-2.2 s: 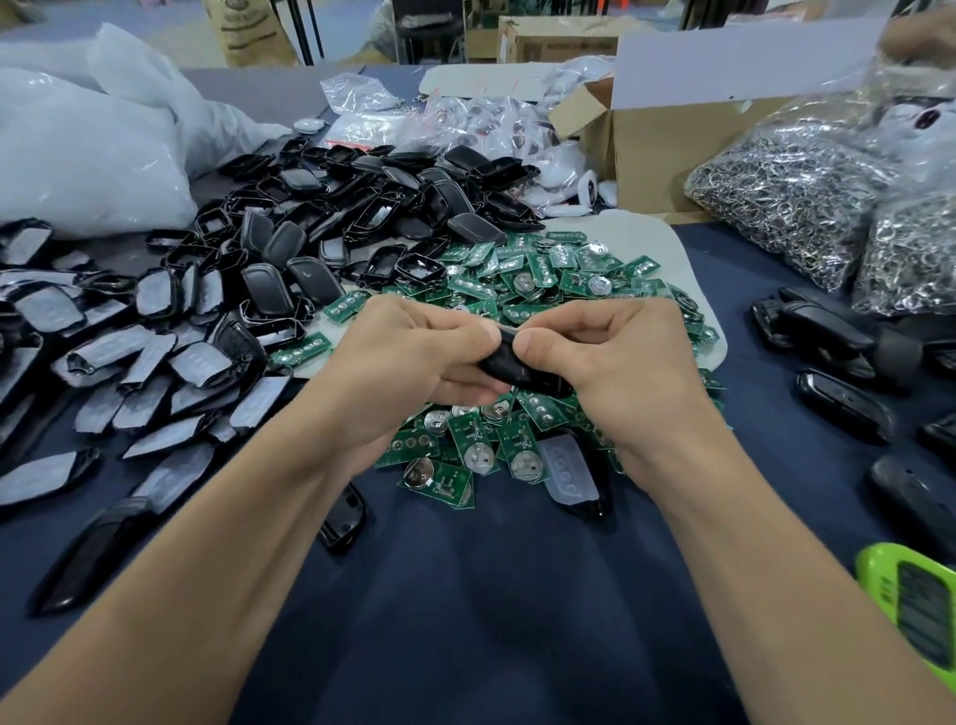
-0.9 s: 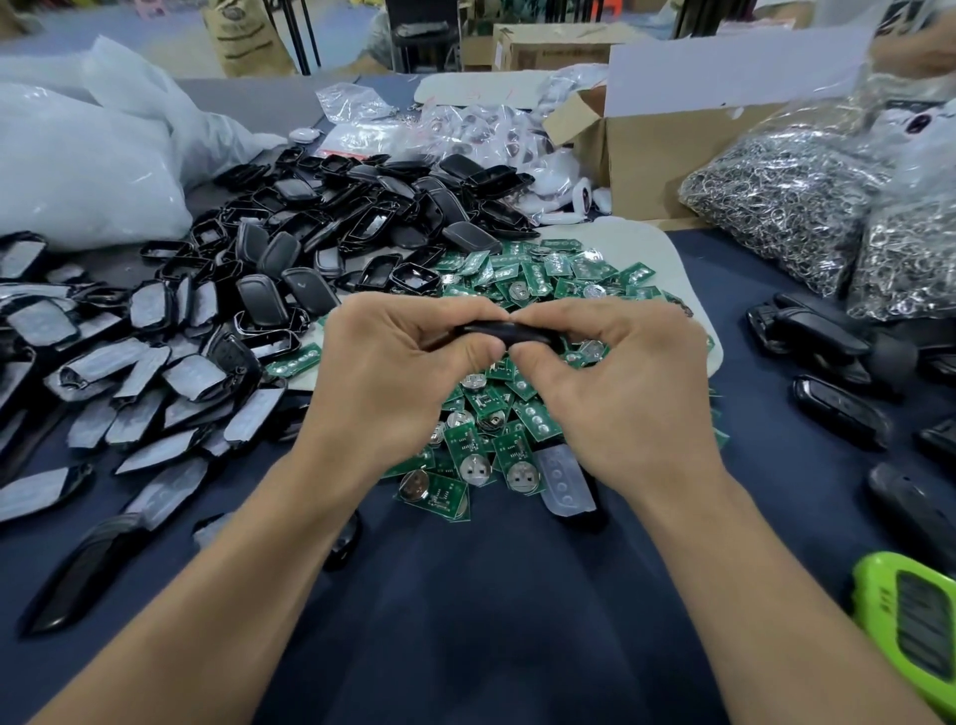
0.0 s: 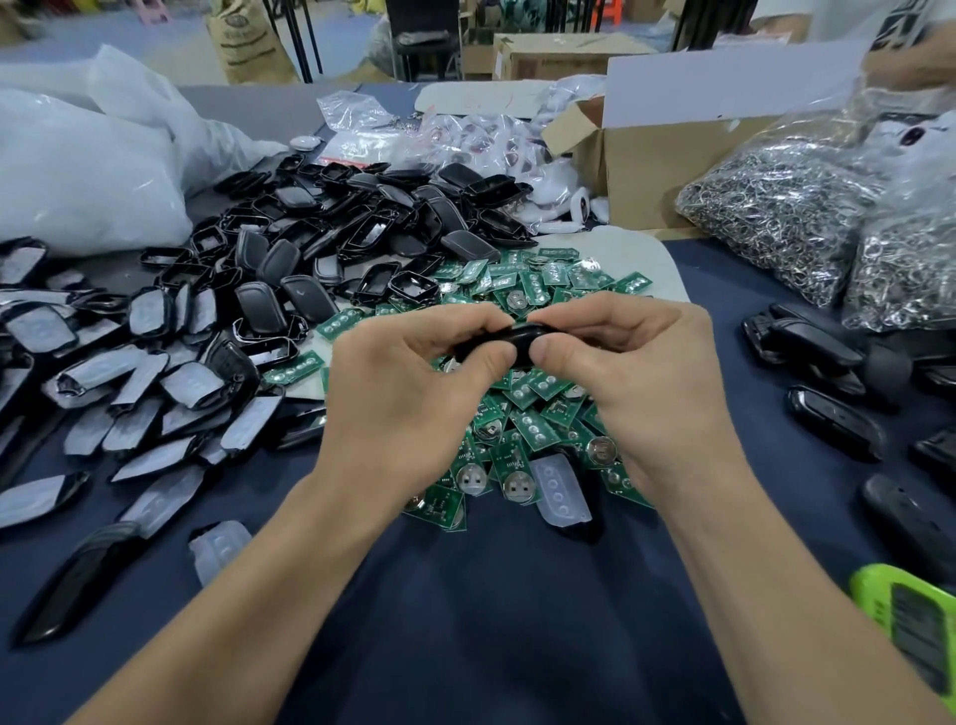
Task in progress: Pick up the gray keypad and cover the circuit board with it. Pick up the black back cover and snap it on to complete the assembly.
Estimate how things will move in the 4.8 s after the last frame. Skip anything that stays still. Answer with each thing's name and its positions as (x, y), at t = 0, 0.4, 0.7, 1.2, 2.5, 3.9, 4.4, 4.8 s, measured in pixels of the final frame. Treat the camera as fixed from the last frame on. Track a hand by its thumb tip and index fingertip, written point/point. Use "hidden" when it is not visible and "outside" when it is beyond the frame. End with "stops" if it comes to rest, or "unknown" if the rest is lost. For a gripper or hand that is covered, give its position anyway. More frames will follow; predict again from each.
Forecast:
black key fob: (515, 342) (483, 347) (496, 339) (506, 314) (495, 329) (536, 334) hidden hidden
left hand: (512, 346)/(528, 325) (509, 346)/(513, 351) (511, 340)/(515, 326) (512, 351)/(519, 308) (514, 365)/(525, 336) (529, 358)/(492, 258) (357, 327)/(354, 271) (362, 270)/(372, 243)
right hand: (525, 349)/(531, 320) (513, 361)/(530, 342) (519, 344)/(527, 331) (504, 374)/(505, 351) (513, 363)/(512, 322) (560, 353)/(560, 323) (480, 378)/(493, 318) (500, 381)/(489, 338)

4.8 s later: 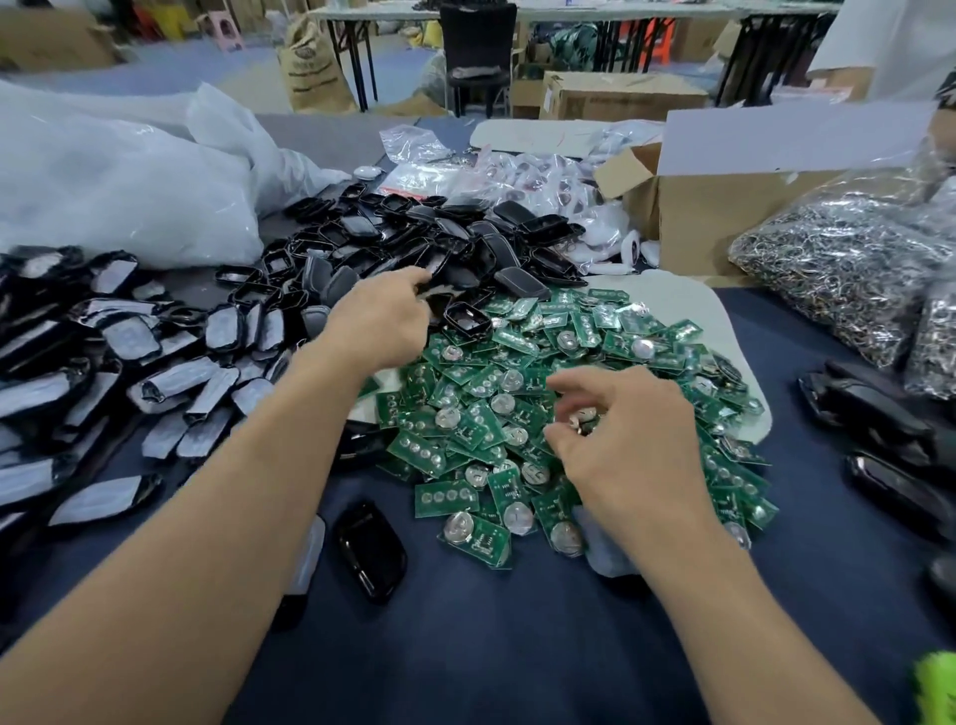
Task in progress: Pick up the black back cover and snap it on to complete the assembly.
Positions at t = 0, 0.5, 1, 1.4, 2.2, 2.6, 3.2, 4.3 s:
black fob back shell: hidden (452, 303) (530, 378) (536, 390) (539, 382) (538, 394) (554, 382) (544, 377)
green circuit board: hidden hidden (574, 395) (574, 380) (586, 369) (581, 372) (565, 400) (544, 396)
left hand: (420, 299)/(429, 274) (457, 288)/(472, 287) (519, 433)/(540, 360) (535, 418)/(548, 369) (527, 396)/(534, 358) (542, 411)/(542, 363) (557, 424)/(554, 375) (531, 397)/(544, 376)
right hand: (549, 419)/(541, 376) (538, 434)/(553, 414) (591, 390)/(609, 383) (596, 390)/(604, 366) (601, 370)/(613, 365) (592, 372)/(615, 364) (580, 387)/(590, 378) (558, 378)/(587, 379)

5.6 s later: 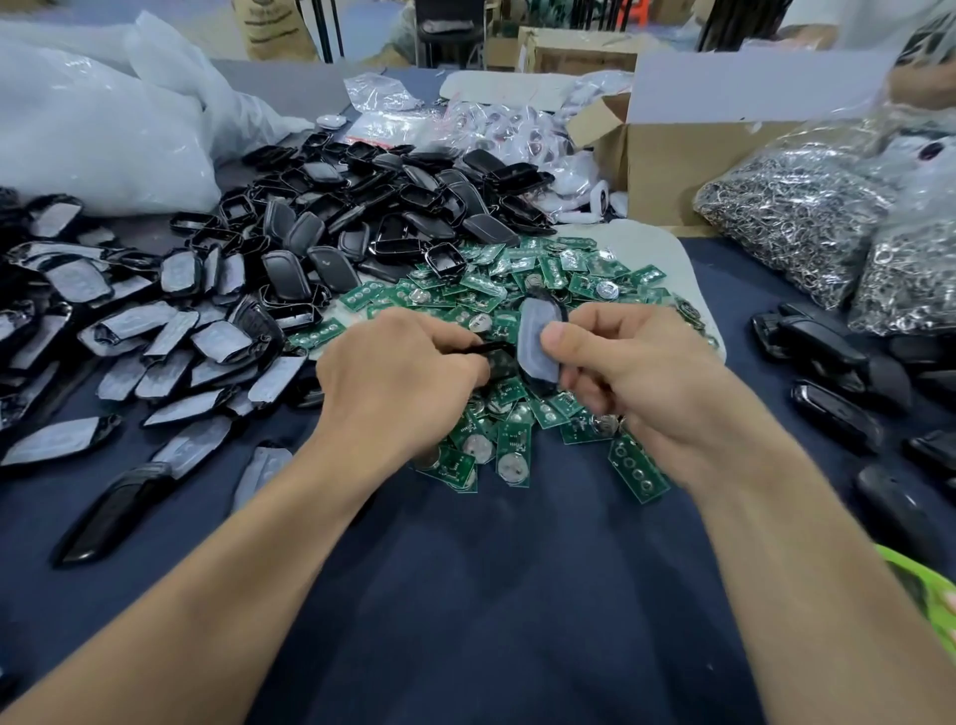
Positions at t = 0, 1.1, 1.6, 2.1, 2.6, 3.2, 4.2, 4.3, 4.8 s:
black fob cover with gray keypad: (538, 344) (499, 346) (521, 316) (526, 320) (527, 327) (530, 329) (533, 325) stops
left hand: (492, 345)/(488, 331) (497, 334)/(496, 323) (508, 353)/(510, 335) (507, 348)/(507, 351) (511, 348)/(503, 353) (517, 351)/(509, 354) (514, 355)/(522, 329) (514, 355)/(519, 329) (522, 358)/(543, 330)
right hand: (536, 336)/(562, 359) (506, 361)/(501, 355) (524, 325)/(536, 338) (540, 317)/(543, 247) (543, 312)/(540, 274) (548, 311)/(557, 311) (545, 306)/(553, 319) (548, 306)/(555, 320) (552, 299)/(566, 324)

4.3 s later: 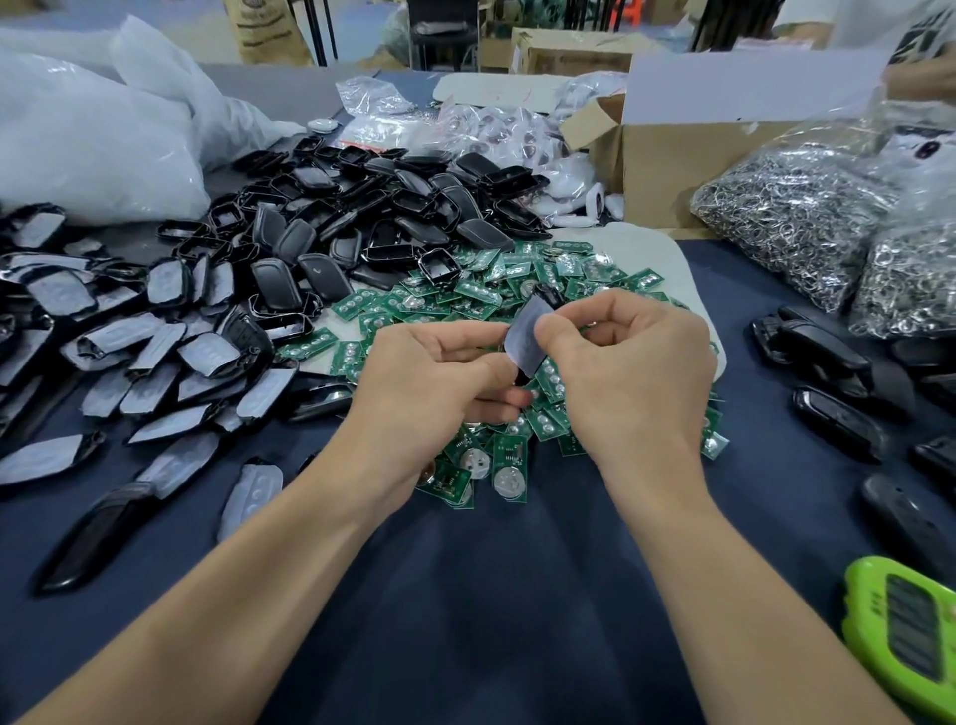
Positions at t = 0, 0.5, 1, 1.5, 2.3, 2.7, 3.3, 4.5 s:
black fob cover with gray keypad: (529, 336) (531, 335) (518, 336) (506, 354) (532, 317) (531, 329) (548, 331) (506, 357)
black fob back shell: hidden hidden hidden hidden (518, 332) (526, 341) (543, 343) (495, 369)
left hand: (507, 366)/(512, 339) (516, 371)/(537, 341) (507, 360)/(522, 351) (510, 340)/(519, 325) (512, 341)/(513, 301) (508, 354)/(524, 347) (508, 360)/(523, 321) (468, 335)/(457, 298)
right hand: (542, 316)/(550, 331) (546, 309)/(560, 335) (526, 342)/(534, 312) (507, 342)/(510, 326) (535, 330)/(520, 324) (544, 325)/(529, 325) (555, 314)/(554, 317) (496, 387)/(480, 327)

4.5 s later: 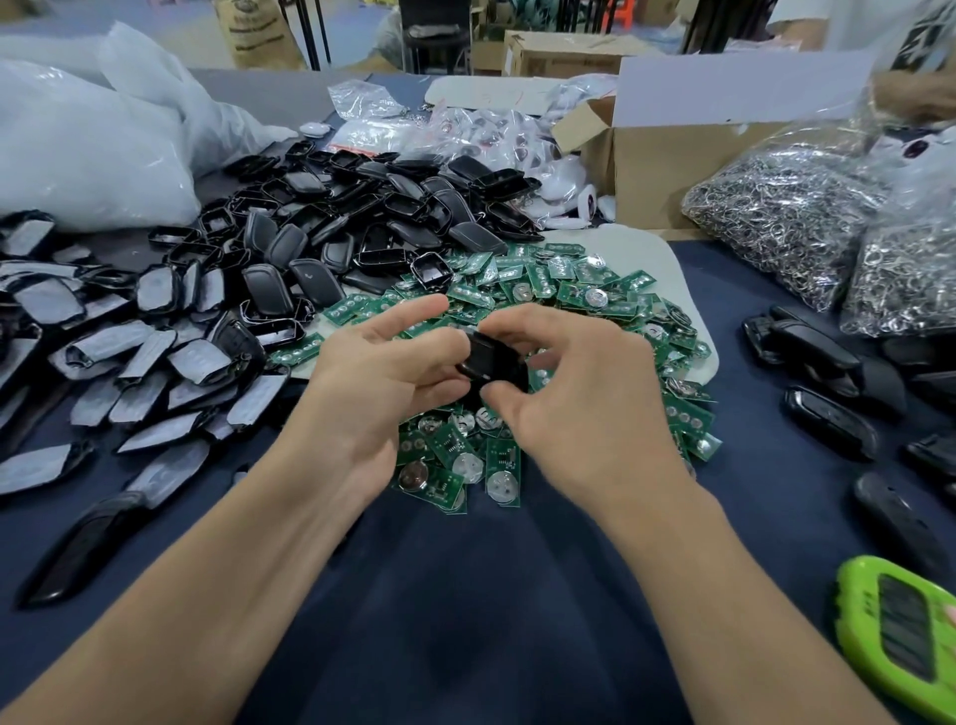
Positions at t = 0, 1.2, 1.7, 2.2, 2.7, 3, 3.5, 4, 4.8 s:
black fob cover with gray keypad: (497, 360) (588, 286) (531, 320) (492, 345) (503, 339) (495, 342) (493, 334) stops
black fob back shell: (487, 372) (453, 369) (440, 367) (451, 335) (451, 339) (459, 347) (481, 334) stops
green circuit board: hidden hidden (444, 361) (452, 330) (454, 336) (461, 339) hidden hidden hidden
left hand: (460, 339)/(449, 302) (467, 366)/(460, 362) (444, 348)/(466, 315) (445, 321)/(449, 274) (450, 322)/(439, 307) (462, 329)/(464, 310) (476, 349)/(487, 312) (473, 355)/(478, 292) (486, 361)/(482, 295)
right hand: (488, 391)/(471, 330) (596, 291)/(558, 274) (538, 329)/(515, 305) (496, 355)/(482, 320) (501, 348)/(498, 318) (486, 354)/(492, 325) (480, 368)/(492, 322) (480, 372)/(487, 315) (481, 375)/(492, 313)

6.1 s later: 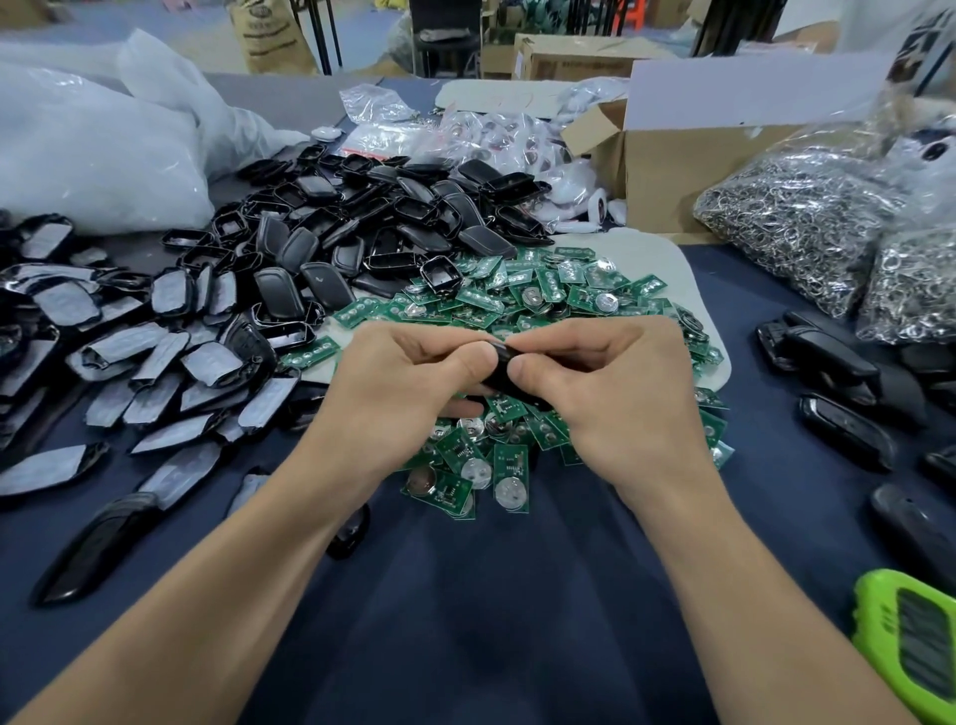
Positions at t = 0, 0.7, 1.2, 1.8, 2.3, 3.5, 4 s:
black fob cover with gray keypad: (511, 372) (526, 348) (511, 367) (514, 351) (511, 344) (489, 346) (486, 340)
black fob back shell: (503, 375) (520, 351) (507, 370) (508, 354) (509, 352) (482, 350) (480, 343)
left hand: (488, 349)/(516, 339) (487, 336)/(502, 316) (496, 360)/(517, 332) (497, 352)/(503, 328) (480, 344)/(490, 322) stops
right hand: (509, 360)/(505, 337) (522, 361)/(517, 320) (518, 354)/(505, 324) (514, 346)/(513, 325) (524, 361)/(521, 304) (500, 383)/(496, 332) (504, 373)/(493, 330)

